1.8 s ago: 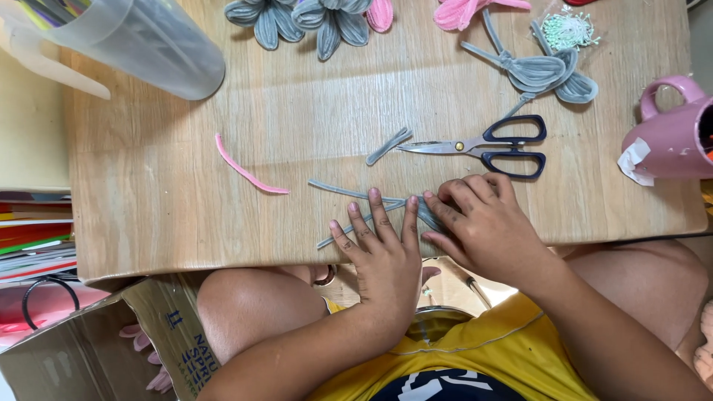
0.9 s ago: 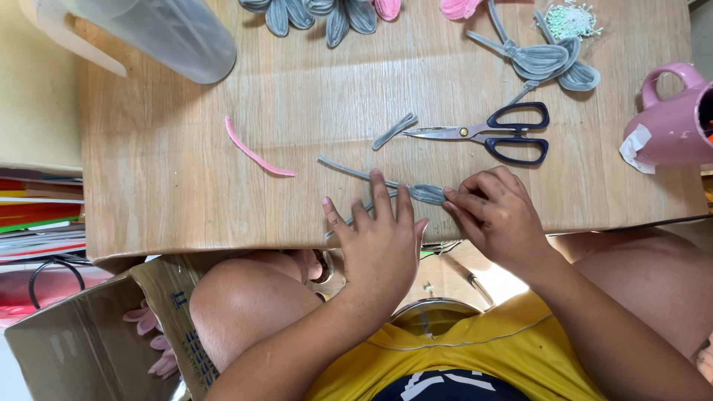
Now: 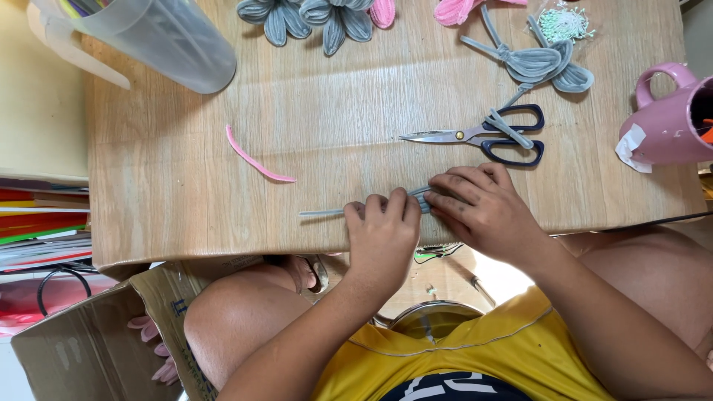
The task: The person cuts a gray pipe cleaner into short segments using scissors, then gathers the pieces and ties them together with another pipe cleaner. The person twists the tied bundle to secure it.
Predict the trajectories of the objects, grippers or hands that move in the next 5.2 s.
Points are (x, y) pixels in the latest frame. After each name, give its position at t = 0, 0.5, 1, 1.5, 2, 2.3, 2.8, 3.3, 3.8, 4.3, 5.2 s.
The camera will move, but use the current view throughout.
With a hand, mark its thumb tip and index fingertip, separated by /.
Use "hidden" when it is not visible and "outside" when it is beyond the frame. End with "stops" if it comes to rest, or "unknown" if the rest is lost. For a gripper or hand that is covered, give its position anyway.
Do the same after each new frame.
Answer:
gray pipe cleaner petal: (421, 200) (415, 195) (412, 197) (415, 197) (416, 201) (422, 198) (434, 198) (439, 198) (435, 202) (429, 209) (452, 159)
left hand: (402, 210)/(410, 203) (407, 204)/(395, 191) (377, 221)/(396, 201) (400, 215)/(401, 213) (408, 217)/(403, 221) (456, 254)/(413, 195) (451, 245)/(419, 181) (456, 247)/(427, 177) (432, 210)/(428, 183) (424, 212)/(434, 225) (445, 162)/(454, 178)
right hand: (432, 207)/(429, 198) (437, 204)/(428, 196) (437, 200)/(427, 192) (436, 205)/(429, 194) (434, 216)/(431, 198) (439, 211)/(432, 196) (442, 208)/(442, 193) (449, 205)/(448, 196) (445, 204)/(450, 200) (438, 215)/(439, 209) (454, 167)/(455, 168)

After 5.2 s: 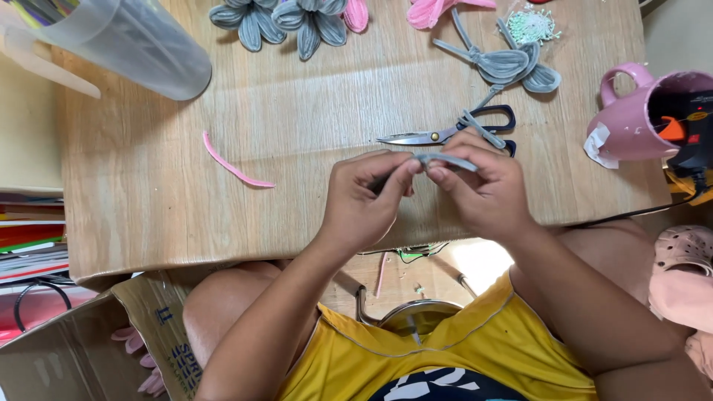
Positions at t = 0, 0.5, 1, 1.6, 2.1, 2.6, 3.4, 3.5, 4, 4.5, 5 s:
gray pipe cleaner petal: (426, 159) (421, 184) (432, 169) (417, 165) (406, 162) (413, 171) (415, 155) (416, 160) (411, 180) (414, 153) (395, 152)
left hand: (418, 162)/(427, 178) (401, 184)/(408, 189) (427, 175)/(443, 178) (422, 174)/(431, 175) (404, 167)/(407, 173) (403, 161)/(420, 181) (402, 161)/(409, 155) (410, 165)/(411, 157) (419, 179)/(423, 180) (406, 160)/(389, 133) (406, 165)/(422, 184)
right hand: (428, 167)/(430, 169) (427, 181)/(431, 176) (430, 169)/(431, 168) (417, 160)/(422, 166) (409, 161)/(414, 171) (415, 173)/(415, 165) (417, 161)/(420, 164) (423, 161)/(420, 159) (431, 174)/(425, 164) (436, 171)/(433, 156) (408, 181)/(403, 177)

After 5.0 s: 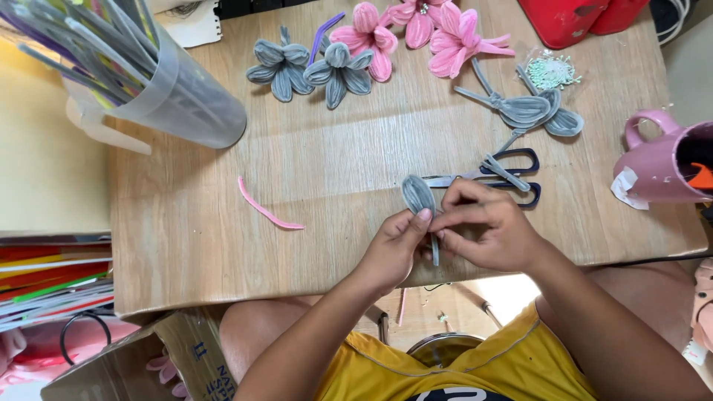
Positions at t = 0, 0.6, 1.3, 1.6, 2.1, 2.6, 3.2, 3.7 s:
gray pipe cleaner petal: (420, 200) (444, 213) (437, 215) (440, 214) (498, 162) (518, 113) (512, 118) (480, 133)
bunch of gray pipe cleaner petals: (533, 110) (533, 110) (533, 110) (533, 110) (533, 110) (529, 105) (523, 111) (484, 124)
left hand: (430, 211)/(446, 228) (432, 229)/(438, 250) (432, 228)/(442, 250) (433, 226)/(443, 249) (423, 208)/(447, 219) (435, 218)/(452, 222) (435, 220)/(451, 223) (453, 242)/(460, 255)
right hand: (434, 231)/(430, 228) (430, 206)/(446, 220) (434, 214)/(425, 215) (433, 214)/(425, 201) (502, 159)/(513, 143) (507, 132)/(521, 97) (516, 138)/(522, 106) (475, 146)/(475, 115)

